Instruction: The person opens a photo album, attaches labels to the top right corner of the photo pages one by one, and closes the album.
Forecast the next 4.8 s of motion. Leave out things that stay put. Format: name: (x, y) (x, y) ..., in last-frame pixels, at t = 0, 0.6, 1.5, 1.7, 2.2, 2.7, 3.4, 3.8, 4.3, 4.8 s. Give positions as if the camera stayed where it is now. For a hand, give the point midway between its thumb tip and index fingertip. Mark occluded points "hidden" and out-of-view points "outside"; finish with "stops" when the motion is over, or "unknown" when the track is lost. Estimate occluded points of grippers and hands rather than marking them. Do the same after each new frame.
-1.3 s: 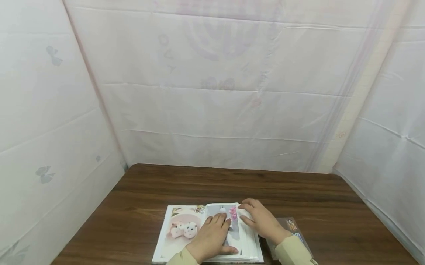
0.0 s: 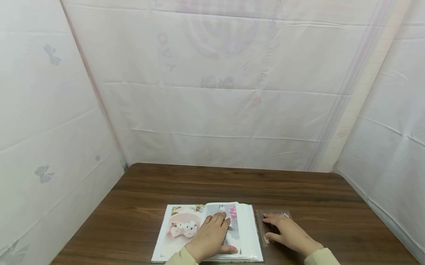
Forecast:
small cartoon sticker label: (267, 239) (267, 239) (267, 239) (266, 231) (265, 223) (266, 220) (264, 220) (261, 222) stops
left hand: (229, 236) (229, 236) (229, 235) (228, 236) (229, 236) (229, 235) (246, 220) (251, 221) stops
right hand: (259, 229) (257, 226) (258, 229) (258, 229) (258, 223) (258, 221) (257, 221) (254, 224) stops

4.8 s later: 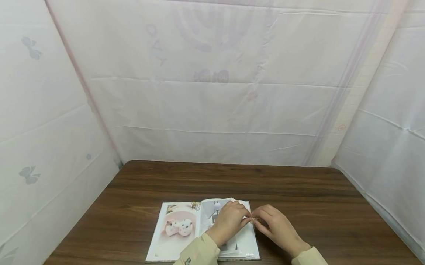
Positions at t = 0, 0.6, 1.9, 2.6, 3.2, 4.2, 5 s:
small cartoon sticker label: (254, 219) (252, 219) (252, 219) (253, 223) (253, 228) (255, 231) (256, 231)
left hand: (247, 220) (247, 220) (246, 220) (244, 220) (245, 222) (247, 238) (247, 239)
right hand: (248, 221) (247, 221) (247, 221) (247, 220) (246, 224) (249, 230) (249, 228)

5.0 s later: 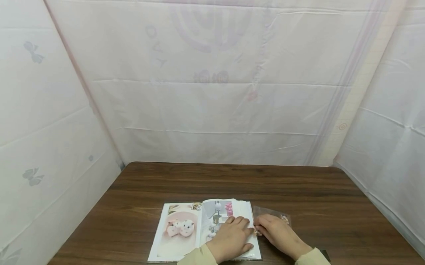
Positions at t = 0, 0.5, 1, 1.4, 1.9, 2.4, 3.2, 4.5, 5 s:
small cartoon sticker label: (258, 231) (258, 227) (259, 225) (261, 224) stops
left hand: (249, 240) (248, 241) (248, 241) (248, 241) (248, 240) (251, 243) (253, 246) (246, 237) (230, 236)
right hand: (250, 228) (253, 224) (255, 221) (257, 220) (256, 221) (256, 225) (259, 220) stops

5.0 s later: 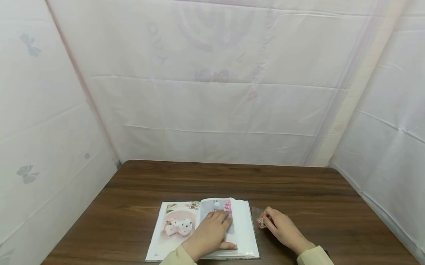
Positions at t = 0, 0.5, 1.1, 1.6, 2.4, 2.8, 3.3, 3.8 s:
small cartoon sticker label: (262, 223) (262, 223) (258, 219) (246, 212) (230, 205) stops
right hand: (258, 221) (258, 221) (254, 218) (241, 210) (226, 203) (222, 200) (224, 200) (225, 202)

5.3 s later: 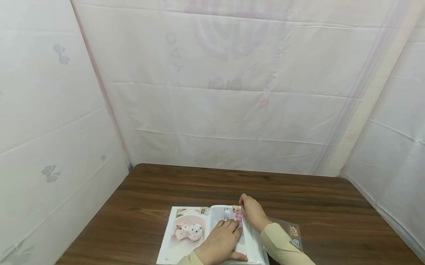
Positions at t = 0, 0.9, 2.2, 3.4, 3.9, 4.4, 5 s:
left hand: (240, 245) (240, 245) (240, 245) (223, 247) (209, 248) (186, 254) (164, 257)
right hand: (236, 206) (240, 215) (237, 223) stops

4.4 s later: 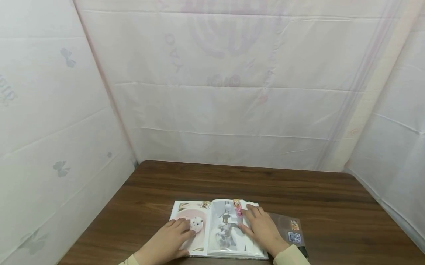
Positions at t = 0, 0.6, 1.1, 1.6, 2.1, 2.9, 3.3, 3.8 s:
left hand: (186, 245) (165, 247) (157, 247) (158, 246) (158, 247) (157, 246) (157, 243) unknown

